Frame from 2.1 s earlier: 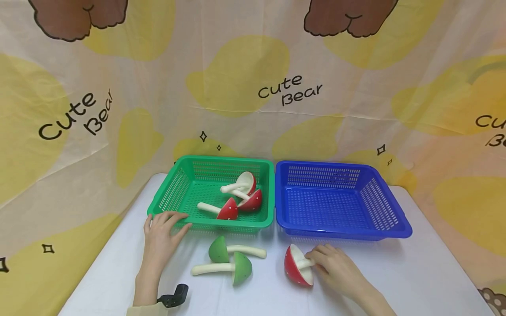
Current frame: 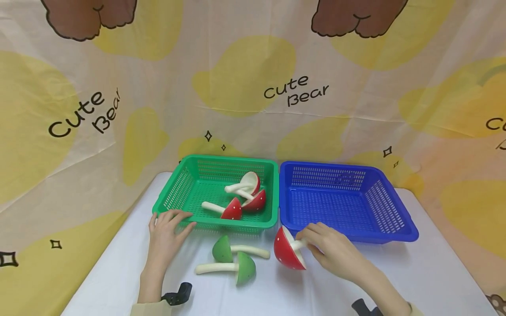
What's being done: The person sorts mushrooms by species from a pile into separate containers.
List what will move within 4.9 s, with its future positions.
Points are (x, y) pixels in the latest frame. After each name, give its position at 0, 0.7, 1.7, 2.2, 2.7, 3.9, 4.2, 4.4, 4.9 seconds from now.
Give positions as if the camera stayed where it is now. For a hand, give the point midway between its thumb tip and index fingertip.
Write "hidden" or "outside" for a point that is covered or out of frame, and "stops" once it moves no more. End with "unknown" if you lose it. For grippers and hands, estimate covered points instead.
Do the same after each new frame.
red-capped toy mushroom: (293, 247) (263, 224) (217, 199) (204, 193) (194, 194) (197, 208) stops
right hand: (301, 245) (272, 222) (226, 198) (211, 193) (202, 195) (200, 202) (202, 198) (205, 196) (216, 195)

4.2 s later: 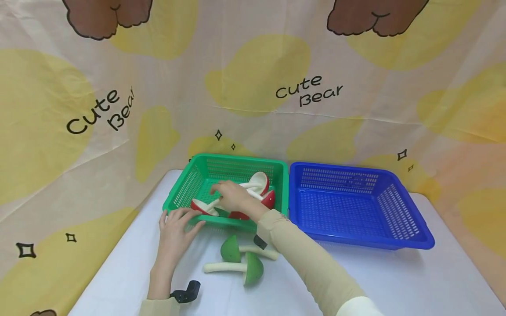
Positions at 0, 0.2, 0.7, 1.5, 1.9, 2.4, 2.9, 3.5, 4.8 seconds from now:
left hand: (199, 219) (199, 220) (198, 220) (202, 219) (217, 221) (228, 231) (235, 249) (244, 268) (240, 268)
right hand: (211, 197) (214, 195) (226, 195) (259, 195) (276, 201) (300, 207) (333, 213) (362, 226) (387, 241)

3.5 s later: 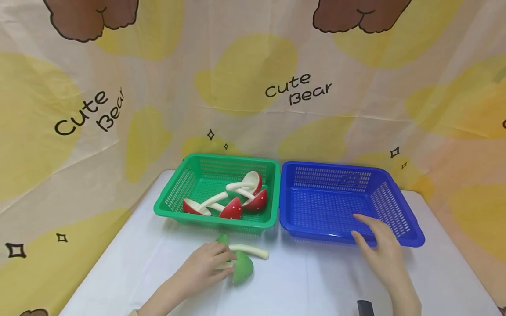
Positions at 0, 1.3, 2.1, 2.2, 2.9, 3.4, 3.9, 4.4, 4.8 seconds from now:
green-capped toy mushroom: (237, 266) (239, 267) (243, 267) (245, 266) (267, 253) (284, 245) (299, 229) (317, 215) (325, 213)
left hand: (232, 267) (229, 267) (231, 270) (232, 269) (253, 256) (271, 248) (285, 228) (302, 214) (311, 211)
right hand: (350, 224) (376, 239) stops

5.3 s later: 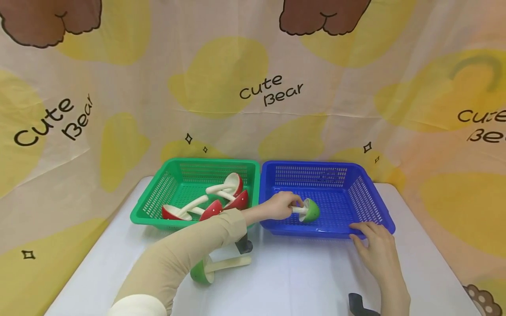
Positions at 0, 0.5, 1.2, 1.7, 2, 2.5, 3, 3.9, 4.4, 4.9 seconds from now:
left hand: (294, 209) (300, 218) (297, 215) (297, 215) (292, 220) (281, 231) (264, 250) (241, 265) (234, 265) (233, 266)

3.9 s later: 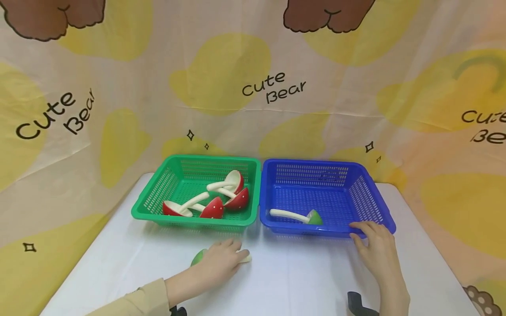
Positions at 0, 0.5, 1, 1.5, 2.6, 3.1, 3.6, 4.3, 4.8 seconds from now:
green-capped toy mushroom: (210, 260) (209, 260) (209, 260) (217, 258) (263, 244) (278, 224) (287, 201) (289, 194) (290, 201)
left hand: (240, 262) (234, 262) (233, 262) (243, 259) (280, 241) (296, 223) (305, 199) (309, 190) (309, 199)

